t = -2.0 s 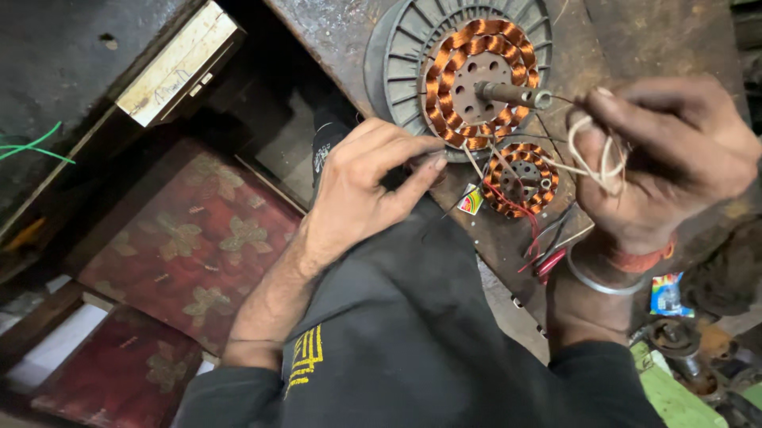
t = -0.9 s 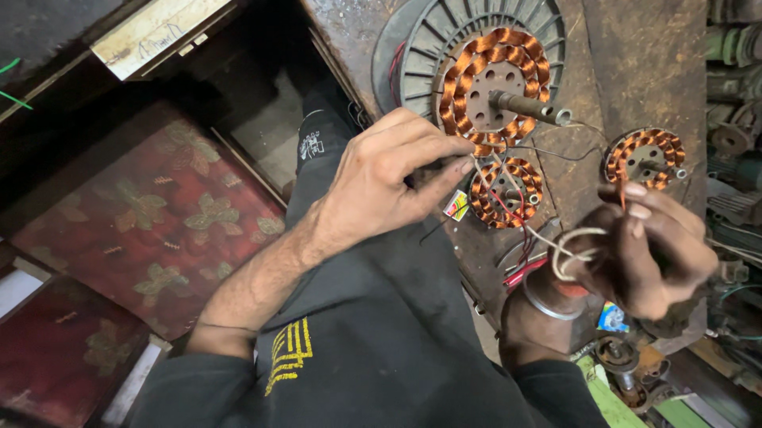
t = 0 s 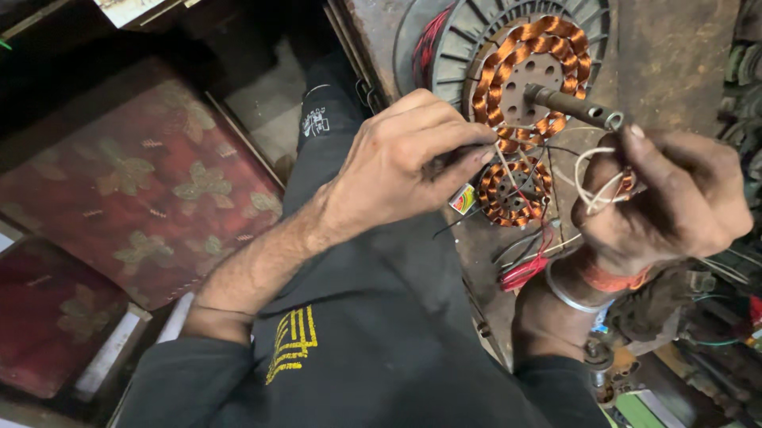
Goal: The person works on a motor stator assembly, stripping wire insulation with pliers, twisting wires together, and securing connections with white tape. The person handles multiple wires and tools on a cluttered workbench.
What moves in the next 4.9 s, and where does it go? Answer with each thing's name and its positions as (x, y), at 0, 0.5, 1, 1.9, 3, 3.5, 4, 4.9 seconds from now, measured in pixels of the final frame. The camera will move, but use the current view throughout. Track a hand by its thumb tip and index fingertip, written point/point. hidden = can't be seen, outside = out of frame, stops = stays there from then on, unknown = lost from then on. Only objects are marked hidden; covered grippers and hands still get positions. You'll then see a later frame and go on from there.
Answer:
white sleeving cord: (595, 182) (638, 184) (649, 177) (626, 173) (660, 156) (663, 153) (651, 149) (663, 155)
large copper-wound stator with shaft: (530, 84) (530, 84) (530, 84) (542, 86) (523, 68) (526, 64) (532, 80) (535, 85)
left hand: (485, 158)/(487, 135) (477, 155)/(478, 133) (466, 153)/(467, 129) (499, 109)/(508, 90) (490, 103)/(505, 87) (492, 110)/(507, 94) (485, 105)/(496, 91) (485, 99)/(498, 90)
right hand: (598, 156)/(634, 130) (631, 150)/(646, 122) (640, 141)/(670, 114) (620, 153)/(639, 126) (614, 145)/(640, 125) (626, 134)/(644, 115) (618, 135)/(631, 113) (627, 138)/(654, 127)

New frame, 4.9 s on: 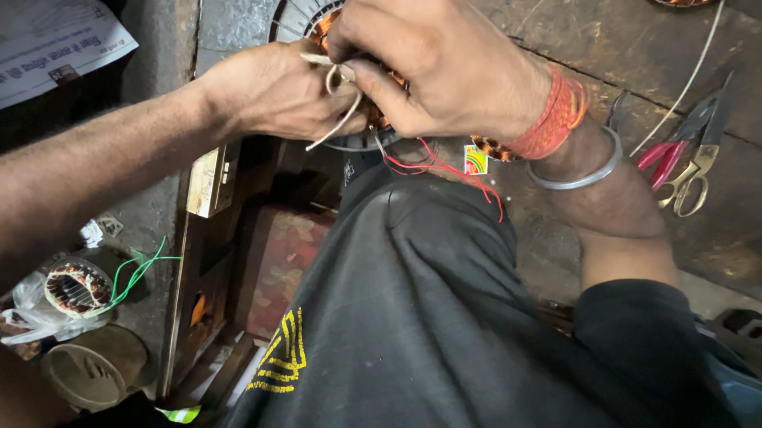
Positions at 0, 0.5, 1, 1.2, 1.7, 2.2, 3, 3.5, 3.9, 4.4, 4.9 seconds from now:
white sleeving cord: (339, 89) (342, 95) (312, 94) (284, 81) (334, 86) hidden hidden (315, 59) stops
large copper-wound stator with shaft: (363, 65) (359, 65) (351, 66) (351, 66) (344, 67) (337, 71) (348, 80) (353, 70) stops
red and black lead wires: (429, 166) (429, 166) (429, 166) (429, 166) (429, 166) (429, 166) (429, 166) (429, 166) (429, 166) (429, 166) (413, 168)
left hand: (337, 110)/(340, 96) (341, 106)/(368, 93) (340, 133)/(365, 122) (324, 113)/(340, 96) (348, 106)/(328, 50) (343, 77)/(340, 54) (362, 50)/(370, 50) (297, 64)/(285, 55) (365, 116)/(358, 92) (354, 115)/(344, 94) (379, 200)/(396, 174)
right hand: (366, 75)/(355, 59) (419, 79)/(415, 60) (432, 67)/(444, 28) (446, 91)/(445, 69) (418, 114)/(406, 102) (383, 127)/(370, 111) (380, 124)/(362, 111) (384, 117)/(375, 107) (384, 102)/(381, 90) (392, 103)/(391, 80) (445, 183)/(448, 163)

